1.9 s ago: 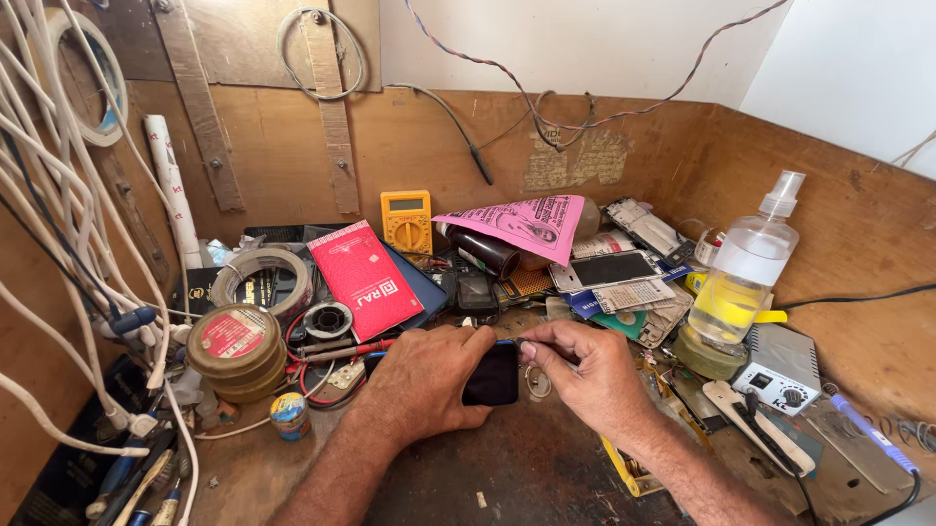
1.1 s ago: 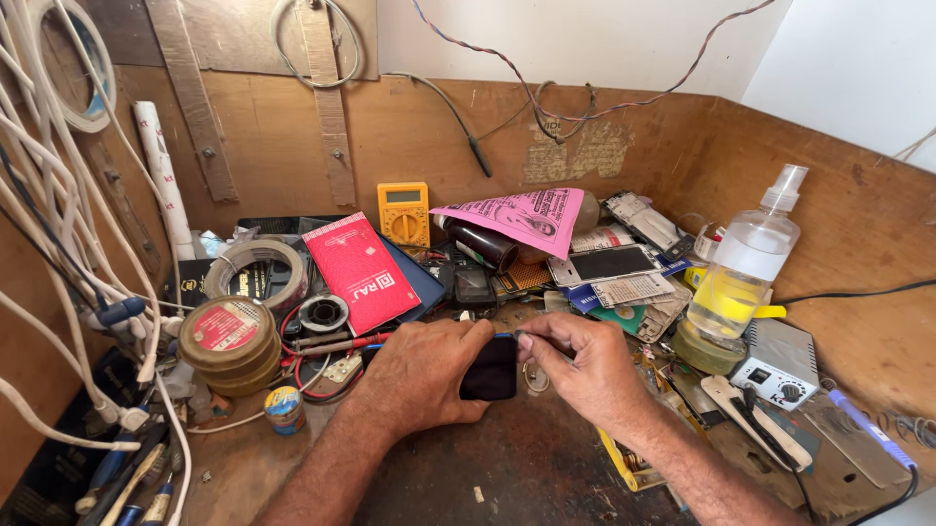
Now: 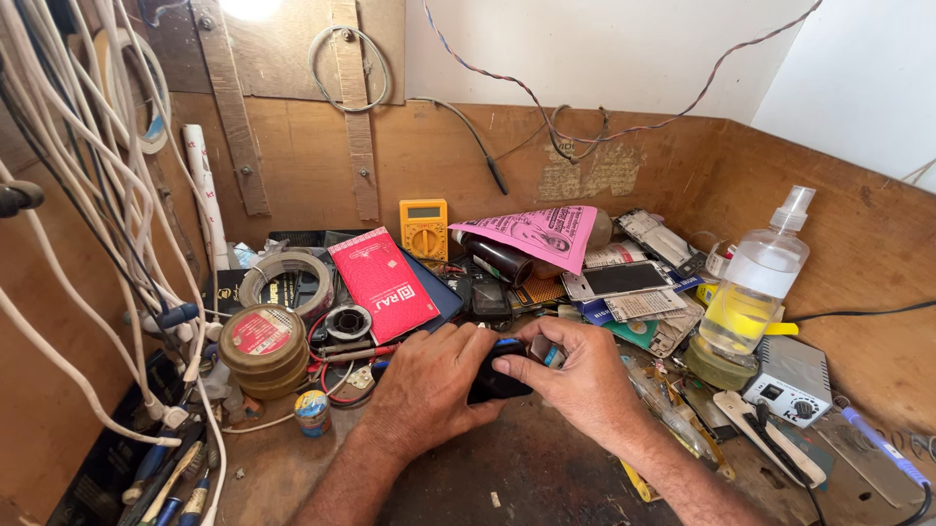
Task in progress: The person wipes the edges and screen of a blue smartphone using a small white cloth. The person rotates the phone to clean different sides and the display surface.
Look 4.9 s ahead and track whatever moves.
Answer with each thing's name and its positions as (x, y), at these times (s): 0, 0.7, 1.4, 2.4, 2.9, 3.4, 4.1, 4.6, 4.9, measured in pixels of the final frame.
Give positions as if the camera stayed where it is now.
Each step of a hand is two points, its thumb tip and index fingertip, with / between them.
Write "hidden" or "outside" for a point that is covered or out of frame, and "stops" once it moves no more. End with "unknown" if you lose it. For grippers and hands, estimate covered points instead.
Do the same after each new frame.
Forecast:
blue smartphone: (480, 371) (483, 315) (421, 329) stops
ejector pin on key ring with white tag: (548, 352) (554, 381) (513, 358) (497, 350) (497, 350) (497, 349) (496, 347) (497, 346) (490, 342)
left hand: (492, 409)/(486, 346) (492, 350)/(439, 335) (448, 307)/(416, 303) (448, 308)/(410, 307) (450, 309)/(401, 317) (451, 309)/(399, 320) (449, 310)/(399, 325) (452, 310)/(399, 321) (430, 305)/(401, 321)
right hand: (506, 371)/(517, 356) (552, 313)/(554, 324) (513, 363)/(506, 354) (500, 363)/(494, 359) (500, 361)/(494, 358) (500, 359)/(494, 356) (493, 365)/(496, 358) (491, 354)/(489, 356) (491, 365)/(495, 361)

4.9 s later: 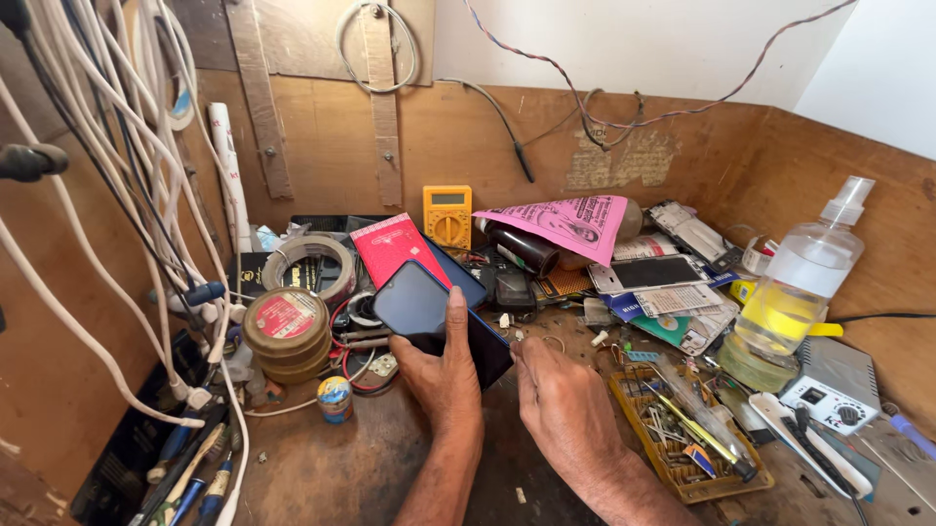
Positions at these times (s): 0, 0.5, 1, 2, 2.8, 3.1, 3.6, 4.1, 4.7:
blue smartphone: (442, 323) (436, 324) (442, 324) (455, 325) (426, 321) (438, 313) (459, 319) (466, 321) (470, 324)
ejector pin on key ring with white tag: (518, 338) (514, 338) (516, 339) (518, 341) (515, 343) (521, 343) (546, 376) hidden hidden
left hand: (456, 296)/(425, 312) (448, 300)/(423, 316) (466, 297)/(424, 309) (496, 319)/(432, 313) (427, 302)/(423, 293) (437, 304)/(451, 296) (460, 309)/(470, 295) (469, 312)/(474, 298) (472, 312)/(477, 301)
right hand: (518, 361)/(522, 357) (516, 357)/(517, 351) (516, 355)/(520, 356) (524, 363)/(528, 357) (524, 358)/(527, 344) (531, 363)/(534, 344) (514, 367)/(524, 336) stops

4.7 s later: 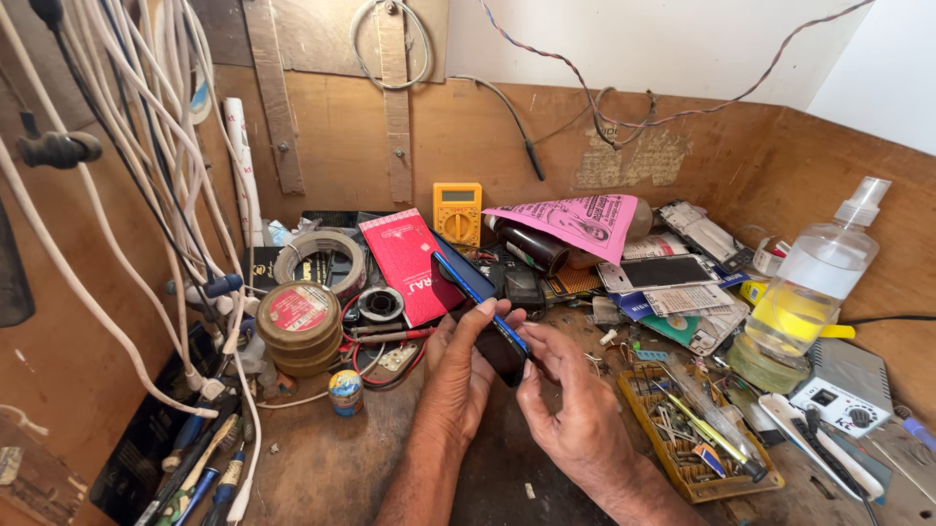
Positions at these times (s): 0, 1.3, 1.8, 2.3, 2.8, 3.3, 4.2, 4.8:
blue smartphone: (481, 319) (481, 314) (481, 318) (503, 325) (531, 331) (536, 334) (549, 335) (546, 335)
ejector pin on key ring with white tag: hidden (570, 380) (563, 378) (581, 394) (600, 384) stops
left hand: (484, 307)/(487, 296) (498, 324)/(504, 302) (489, 320)/(507, 309) (533, 359)/(497, 303) (564, 378)/(511, 294) (570, 384)/(506, 288) (572, 391)/(501, 286) (575, 385)/(513, 285)
right hand: (523, 370)/(533, 327) (545, 378)/(552, 338) (541, 382)/(547, 339) (546, 402)/(553, 350) (568, 322)/(553, 306) (560, 314)/(549, 298) (576, 315)/(565, 307) (569, 307)/(564, 310)

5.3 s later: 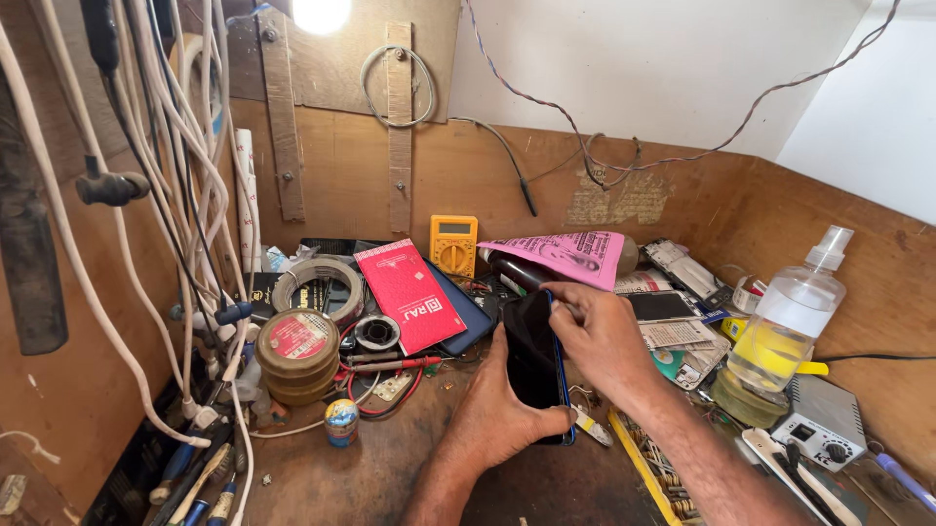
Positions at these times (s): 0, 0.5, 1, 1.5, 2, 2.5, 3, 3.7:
blue smartphone: (537, 365) (532, 366) (521, 362) (517, 354) (517, 354) stops
left hand: (566, 415)/(519, 319) (562, 410)/(520, 319) (547, 407)/(492, 326) (542, 393)/(513, 337) (539, 398)/(518, 333) (533, 398)/(516, 335) stops
right hand: (552, 303)/(543, 288) (544, 295)/(535, 295) (563, 330)/(542, 340) (569, 371)/(526, 389) (553, 379)/(517, 402) (551, 392)/(525, 377) (537, 406)/(521, 376) (537, 410)/(522, 375)

